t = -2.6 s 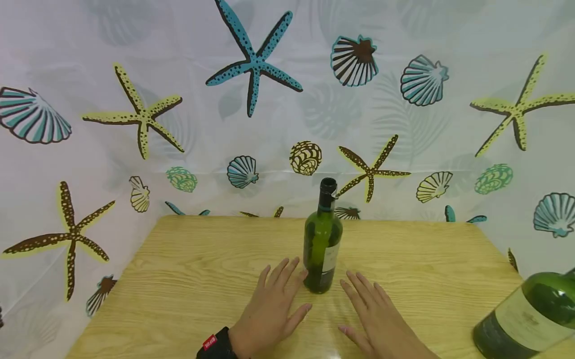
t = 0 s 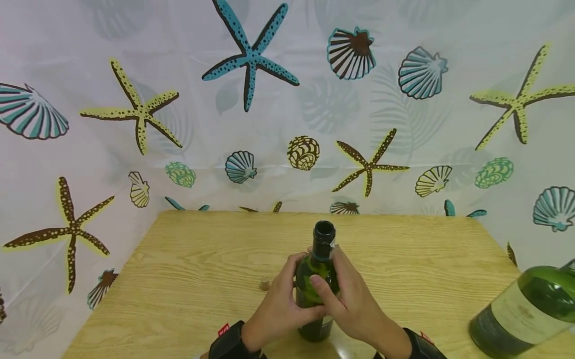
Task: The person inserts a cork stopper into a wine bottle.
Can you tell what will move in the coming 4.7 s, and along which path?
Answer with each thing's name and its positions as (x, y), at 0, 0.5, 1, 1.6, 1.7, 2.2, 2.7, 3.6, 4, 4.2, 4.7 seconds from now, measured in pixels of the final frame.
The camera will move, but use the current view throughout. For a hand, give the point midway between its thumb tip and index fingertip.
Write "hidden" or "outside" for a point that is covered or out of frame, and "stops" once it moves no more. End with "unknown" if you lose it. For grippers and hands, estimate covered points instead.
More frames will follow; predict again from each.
tan cork stopper: hidden hidden hidden (365, 249) (363, 242) (338, 208) (324, 216) (329, 221) (326, 220) (328, 222) (329, 226)
right hand: (314, 257) (353, 272) (360, 285) (351, 241) (349, 235) (332, 207) (316, 215) (319, 221) (322, 218) (324, 224) (328, 233)

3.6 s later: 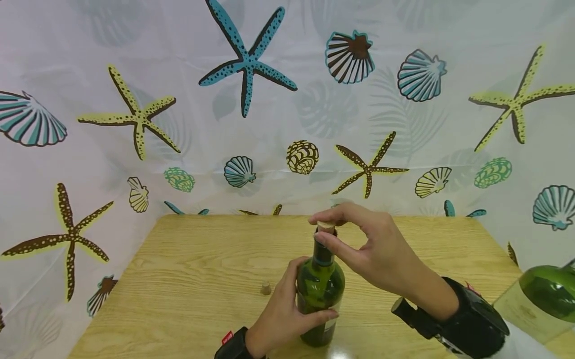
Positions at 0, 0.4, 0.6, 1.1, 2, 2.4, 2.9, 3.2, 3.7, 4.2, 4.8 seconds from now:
tan cork stopper: (326, 227) (320, 226) (323, 226) (325, 225) (334, 220) (337, 225) (338, 226) (341, 225) (348, 231) (343, 229) (338, 231)
right hand: (316, 227) (319, 223) (322, 230) (325, 239) (326, 237) (328, 237) (329, 240) (330, 239) (332, 240) (332, 236) (347, 246)

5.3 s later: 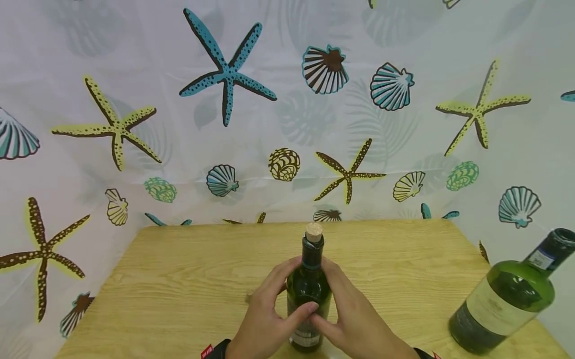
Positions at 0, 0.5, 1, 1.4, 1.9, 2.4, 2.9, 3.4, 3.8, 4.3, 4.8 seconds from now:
green wine bottle with gray back label: (308, 296) (309, 274) (306, 242) (299, 230) (285, 220) stops
green wine bottle with cream label: (507, 298) (507, 298) (507, 298) (507, 298) (507, 298) (507, 298) (507, 298) (507, 298) (509, 302) (503, 301) (465, 292)
tan cork stopper: (314, 232) (312, 208) (307, 179) (299, 169) (282, 161) stops
left hand: (310, 271) (310, 250) (306, 220) (299, 209) (285, 200) (276, 211) (271, 273) (270, 284) (269, 289) (266, 293) (265, 296)
right hand: (307, 279) (309, 256) (307, 225) (300, 213) (289, 203) (298, 204) (410, 217) (535, 251) (540, 257) (508, 268) (464, 265)

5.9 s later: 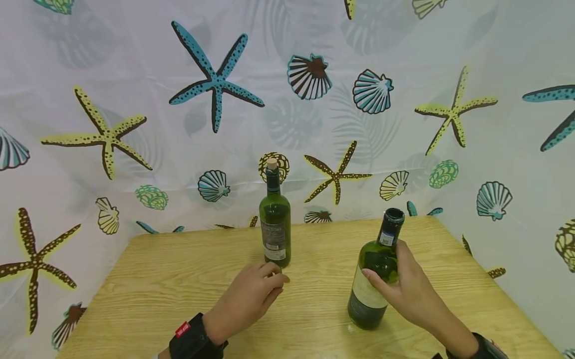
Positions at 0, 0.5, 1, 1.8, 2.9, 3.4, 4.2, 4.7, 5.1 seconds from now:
green wine bottle with cream label: (375, 276) (348, 278) (325, 285) (305, 295) (299, 301) stops
tan cork stopper: hidden (285, 266) (297, 231) (309, 226) (303, 238) (298, 241) stops
left hand: (287, 282) (294, 268) (301, 238) (313, 223) (308, 241) (306, 241) (306, 239) (310, 237) (305, 239)
right hand: (370, 250) (340, 256) (318, 264) (298, 275) (292, 281) (296, 284) stops

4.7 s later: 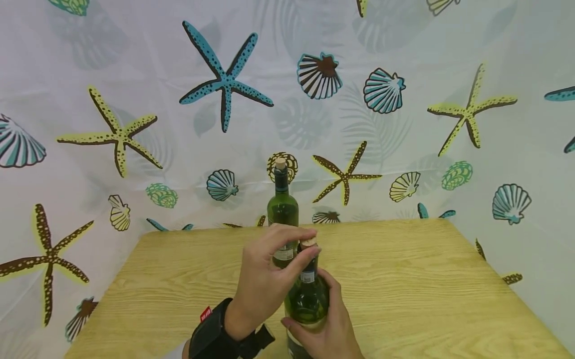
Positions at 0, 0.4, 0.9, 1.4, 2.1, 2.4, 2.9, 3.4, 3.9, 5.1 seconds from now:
green wine bottle with cream label: (306, 305) (306, 306) (306, 306) (306, 306) (305, 305) (305, 306) (305, 308) (305, 306) (308, 304) (330, 264)
tan cork stopper: (308, 243) (307, 246) (309, 244) (309, 245) (307, 247) (307, 248) (306, 245) (305, 244) (309, 242) (335, 200)
left hand: (318, 239) (313, 241) (320, 241) (317, 242) (316, 242) (315, 243) (307, 268) (309, 285) (311, 285) (335, 259)
right hand: (301, 285) (300, 288) (300, 288) (301, 290) (299, 288) (301, 290) (306, 285) (304, 288) (312, 293) (331, 264)

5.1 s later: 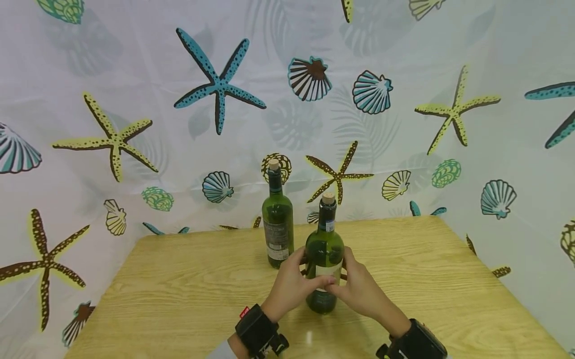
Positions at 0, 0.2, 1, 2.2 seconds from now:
green wine bottle with cream label: (323, 261) (326, 253) (334, 225) (334, 217)
tan cork stopper: (328, 198) (331, 190) (339, 166) (339, 160)
left hand: (328, 256) (330, 250) (331, 222) (330, 224)
right hand: (325, 262) (328, 254) (335, 226) (338, 228)

